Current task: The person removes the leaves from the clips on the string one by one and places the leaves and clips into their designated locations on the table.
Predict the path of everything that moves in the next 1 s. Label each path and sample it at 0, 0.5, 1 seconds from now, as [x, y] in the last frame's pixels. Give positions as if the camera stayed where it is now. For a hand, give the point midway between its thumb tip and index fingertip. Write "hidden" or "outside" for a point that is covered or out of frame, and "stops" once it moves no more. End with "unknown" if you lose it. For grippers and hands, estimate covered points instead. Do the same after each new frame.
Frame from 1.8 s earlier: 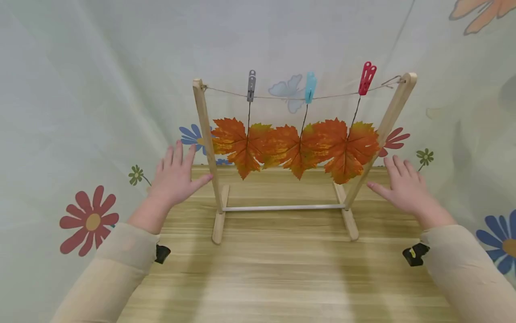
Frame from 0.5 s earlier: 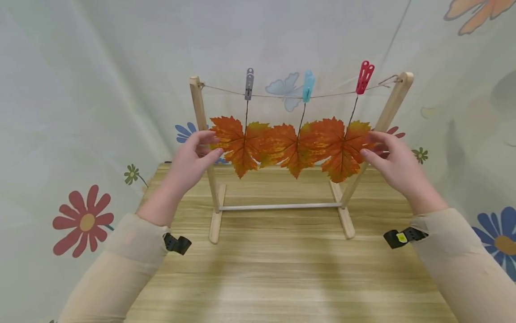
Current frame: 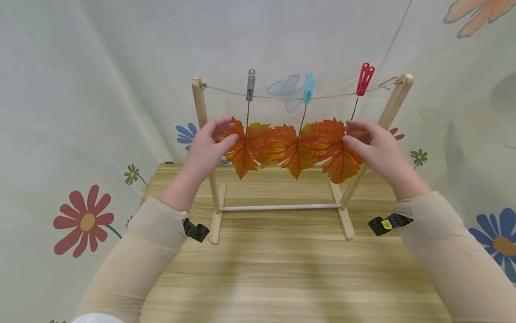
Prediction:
left hand: [229, 129] [241, 117] [243, 112]
right hand: [335, 131] [311, 117] [288, 105]

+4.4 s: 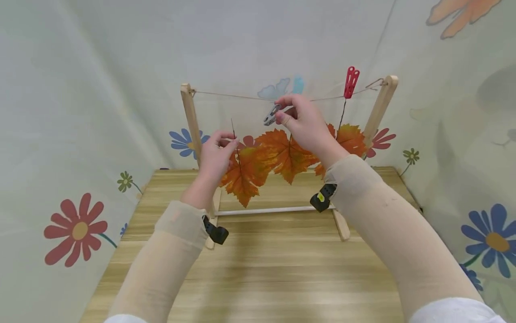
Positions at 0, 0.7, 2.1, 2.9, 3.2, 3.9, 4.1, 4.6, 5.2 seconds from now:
orange maple leaf: [244, 172] [243, 185] [244, 210] [248, 227] [249, 234] [252, 240] [252, 242] [253, 245] [253, 246]
gray clothespin: [273, 115] [285, 133] [298, 174] [307, 199] [311, 208] [313, 221] [314, 223] [314, 227] [311, 228]
left hand: [232, 139] [229, 150] [227, 177] [227, 197] [227, 202] [224, 210] [224, 212] [223, 216] [223, 219]
right hand: [269, 112] [281, 131] [295, 172] [304, 195] [308, 203] [310, 217] [311, 220] [311, 223] [308, 225]

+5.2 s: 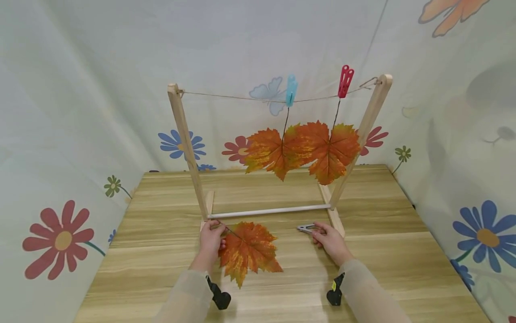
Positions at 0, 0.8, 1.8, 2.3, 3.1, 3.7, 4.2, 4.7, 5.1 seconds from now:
left hand: [217, 222] [215, 224] [214, 227] [212, 223] [217, 210] [220, 201] [221, 189] [222, 187] [226, 182]
right hand: [303, 226] [303, 227] [304, 227] [304, 223] [309, 210] [306, 201] [304, 194] [298, 193] [293, 192]

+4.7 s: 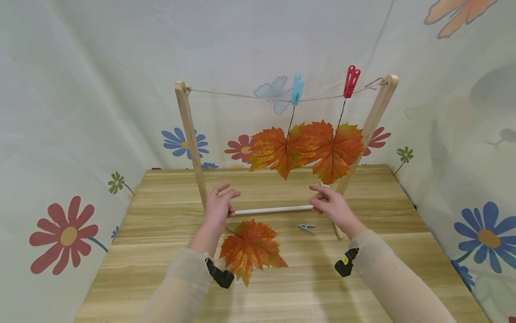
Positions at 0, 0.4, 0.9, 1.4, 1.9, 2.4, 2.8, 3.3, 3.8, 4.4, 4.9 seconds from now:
left hand: [226, 185] [229, 181] [236, 177] [238, 167] [238, 160] [244, 153] [248, 148] [250, 144] [247, 143] [246, 138] [250, 133]
right hand: [301, 192] [296, 191] [295, 188] [299, 177] [302, 169] [303, 162] [306, 159] [308, 153] [309, 150] [308, 145] [304, 138]

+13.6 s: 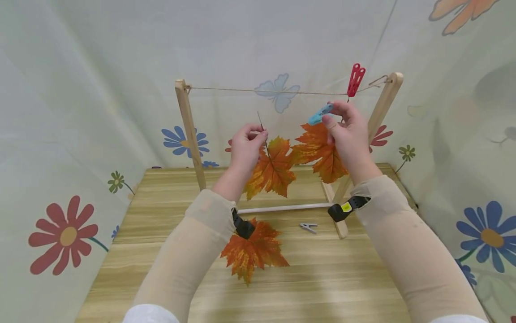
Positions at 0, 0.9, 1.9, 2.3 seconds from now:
orange maple leaf: [271, 167] [266, 175] [259, 189] [255, 194]
light blue clothespin: [321, 115] [328, 131] [326, 157] [322, 167]
left hand: [259, 132] [252, 140] [240, 156] [237, 161]
right hand: [316, 111] [324, 127] [323, 154] [321, 163]

